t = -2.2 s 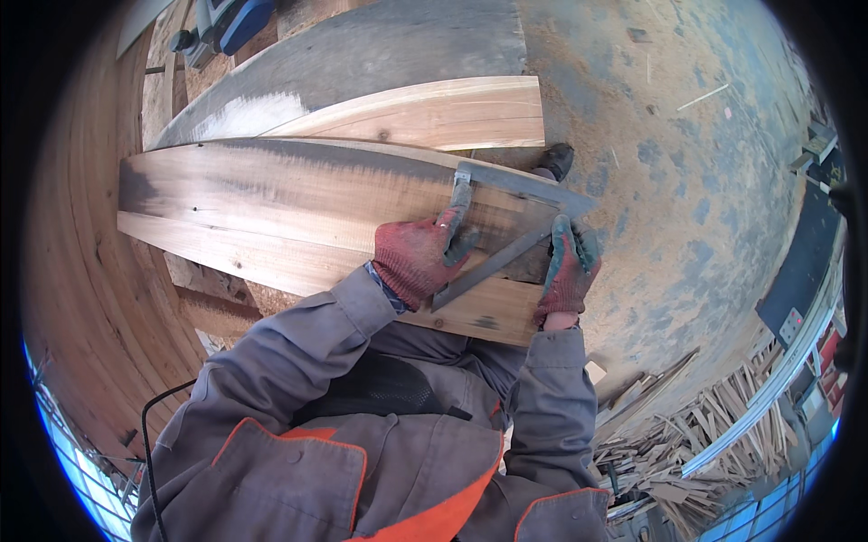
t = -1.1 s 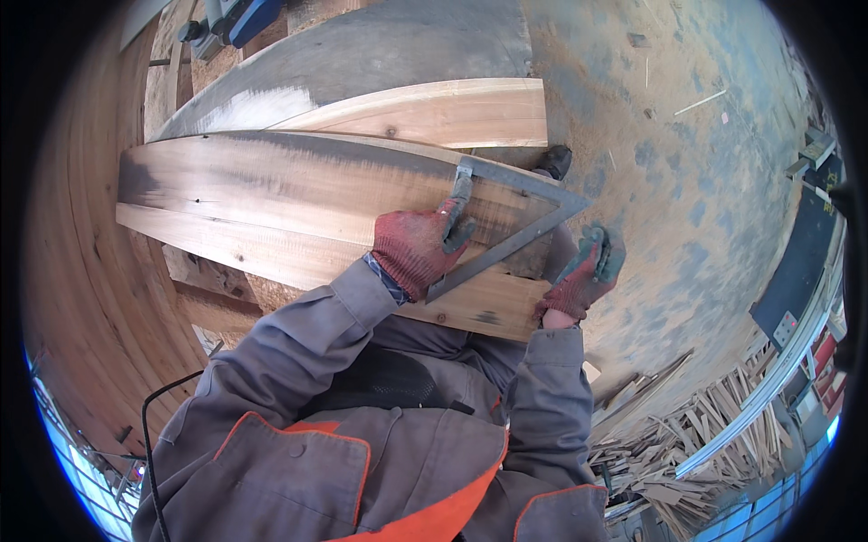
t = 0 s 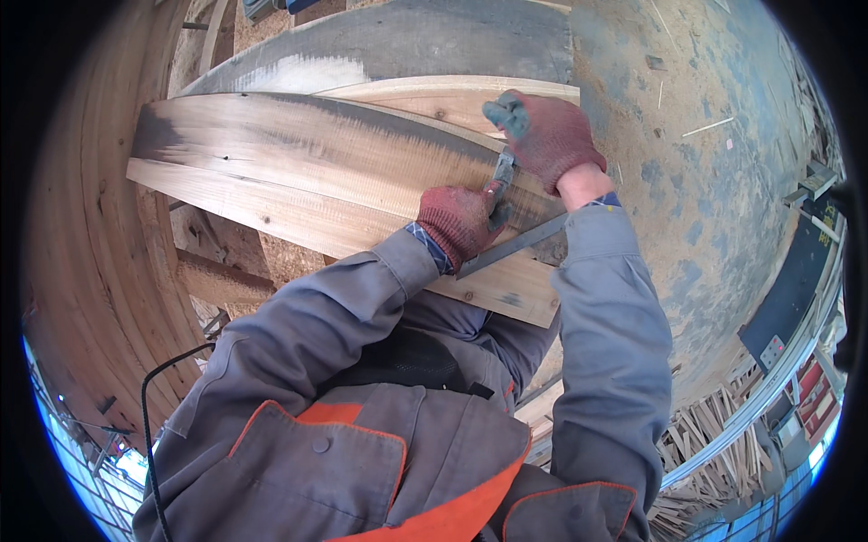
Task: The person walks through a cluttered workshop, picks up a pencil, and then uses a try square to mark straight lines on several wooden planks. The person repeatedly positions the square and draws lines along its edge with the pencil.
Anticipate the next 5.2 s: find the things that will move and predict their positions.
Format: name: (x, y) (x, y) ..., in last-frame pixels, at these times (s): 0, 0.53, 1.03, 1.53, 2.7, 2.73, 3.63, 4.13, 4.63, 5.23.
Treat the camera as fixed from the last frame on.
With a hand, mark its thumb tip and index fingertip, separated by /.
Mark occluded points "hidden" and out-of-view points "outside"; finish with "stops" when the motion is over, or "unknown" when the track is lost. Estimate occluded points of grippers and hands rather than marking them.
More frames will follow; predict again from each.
metal triangular try square: (522, 217) (528, 219) (452, 256) (490, 247) (458, 239) (458, 239) (462, 229) (468, 229) stops
green pencil: (507, 108) (629, 310) (595, 368) (567, 342) (511, 314) (511, 314) (514, 308) stops
left hand: (502, 220)/(490, 189) (497, 226)/(484, 196) (421, 218)/(426, 181) (438, 247)/(445, 230) (419, 226)/(420, 183) (421, 224)/(423, 182) (426, 219)/(429, 176) (436, 218)/(439, 172) (463, 240)/(460, 164) (463, 245)/(471, 179)
right hand: (501, 117)/(514, 116) (623, 301)/(626, 296) (592, 356)/(587, 339) (557, 337)/(554, 322) (492, 320)/(483, 317) (493, 318)/(484, 315) (493, 309)/(482, 310) stops

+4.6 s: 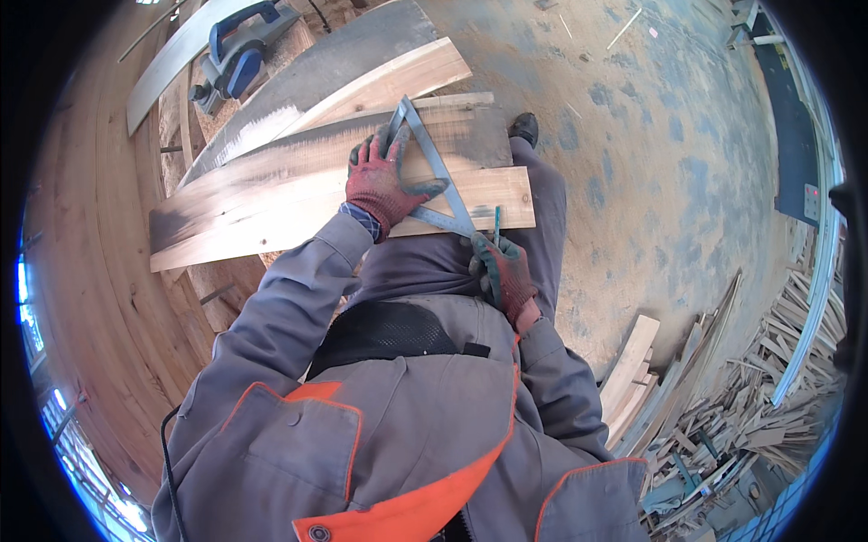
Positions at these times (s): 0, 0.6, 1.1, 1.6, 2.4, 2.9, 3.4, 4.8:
green pencil: (496, 229) (497, 229) (496, 234) (495, 239) (497, 241) (512, 247) (463, 124) (526, 276)
left hand: (426, 196)/(393, 139) (427, 199)/(407, 144) (432, 204)/(414, 145) (434, 207)/(415, 147) (435, 205)/(413, 148) (435, 203)/(412, 147) (441, 196)/(420, 139) (442, 194)/(418, 140)
right hand: (477, 237)/(469, 246) (478, 238)/(471, 244) (476, 243)/(473, 254) (476, 249)/(473, 259) (478, 250)/(472, 255) (512, 244)/(505, 249) (446, 130)/(449, 117) (513, 282)/(505, 269)

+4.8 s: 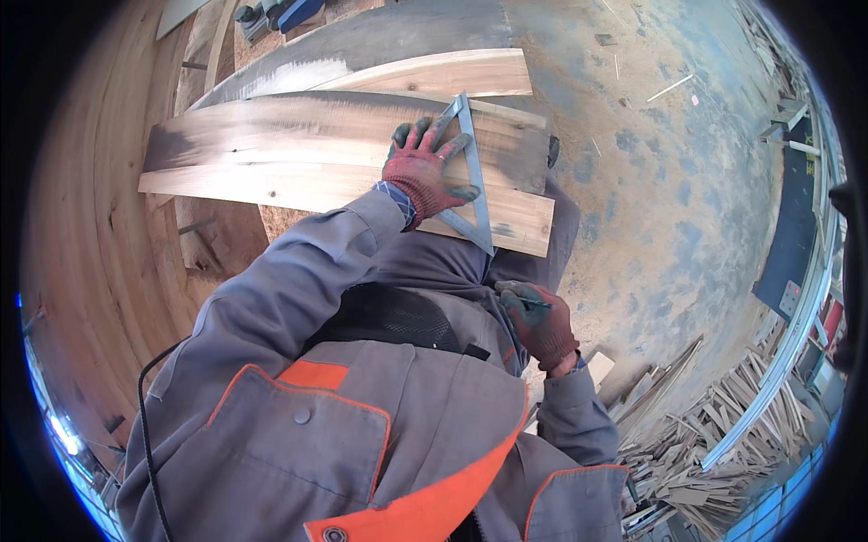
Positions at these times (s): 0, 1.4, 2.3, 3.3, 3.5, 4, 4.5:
metal triangular try square: (458, 179) (572, 246) (559, 249) (568, 237) (572, 226) (602, 225) (593, 222)
green pencil: (526, 301) (579, 290) (573, 284) (582, 275) (579, 266) (624, 263) (615, 261)
wide wooden plank with dark streak: (346, 156) (362, 119) (360, 42) (362, 63) (361, 65) (356, 102) (354, 122)
left hand: (468, 199)/(460, 138) (333, 154)/(369, 118) (357, 49)/(358, 19) (351, 82)/(343, 54) (349, 82)/(343, 52) (347, 123)/(352, 95) (341, 148)/(352, 115)
right hand: (512, 302)/(508, 289) (576, 278)/(563, 276) (567, 273)/(550, 268) (571, 266)/(556, 261) (559, 262)/(557, 253) (608, 255)/(597, 248) (601, 253)/(586, 253)

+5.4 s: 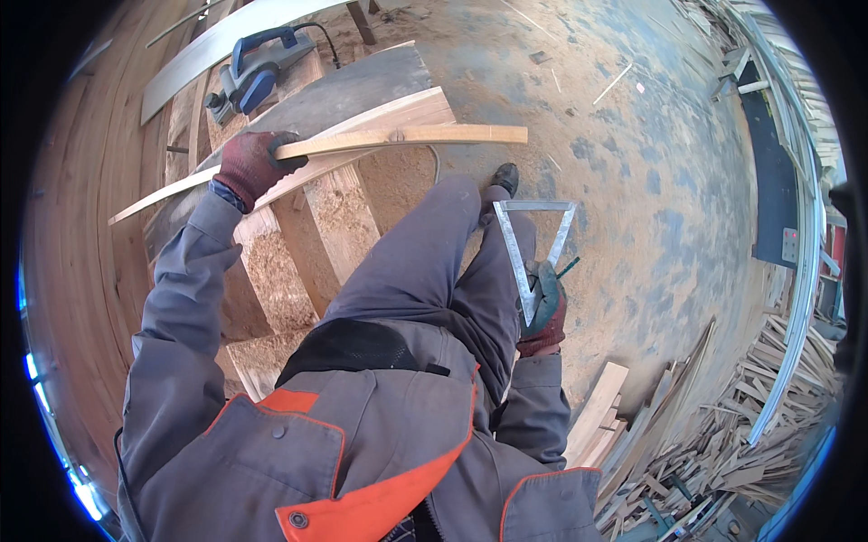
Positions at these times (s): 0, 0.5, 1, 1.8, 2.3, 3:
metal triangular try square: (533, 244) (528, 254) (521, 257) (519, 258) (520, 258) (525, 268)
green pencil: (563, 271) (555, 282) (545, 283) (545, 283) (545, 282) (552, 293)
wide wooden plank with dark streak: (312, 146) (313, 126) (309, 120) (307, 119) (308, 117) (325, 203)
left hand: (300, 164)/(298, 143) (296, 136)/(292, 113) (299, 125)/(295, 103) (302, 118)/(294, 96) (305, 113)/(294, 92) (330, 227)/(321, 196)
right hand: (551, 267)/(532, 267) (541, 279)/(524, 281) (534, 277)/(516, 278) (534, 276)/(516, 278) (534, 275)/(519, 276) (536, 288)/(529, 282)

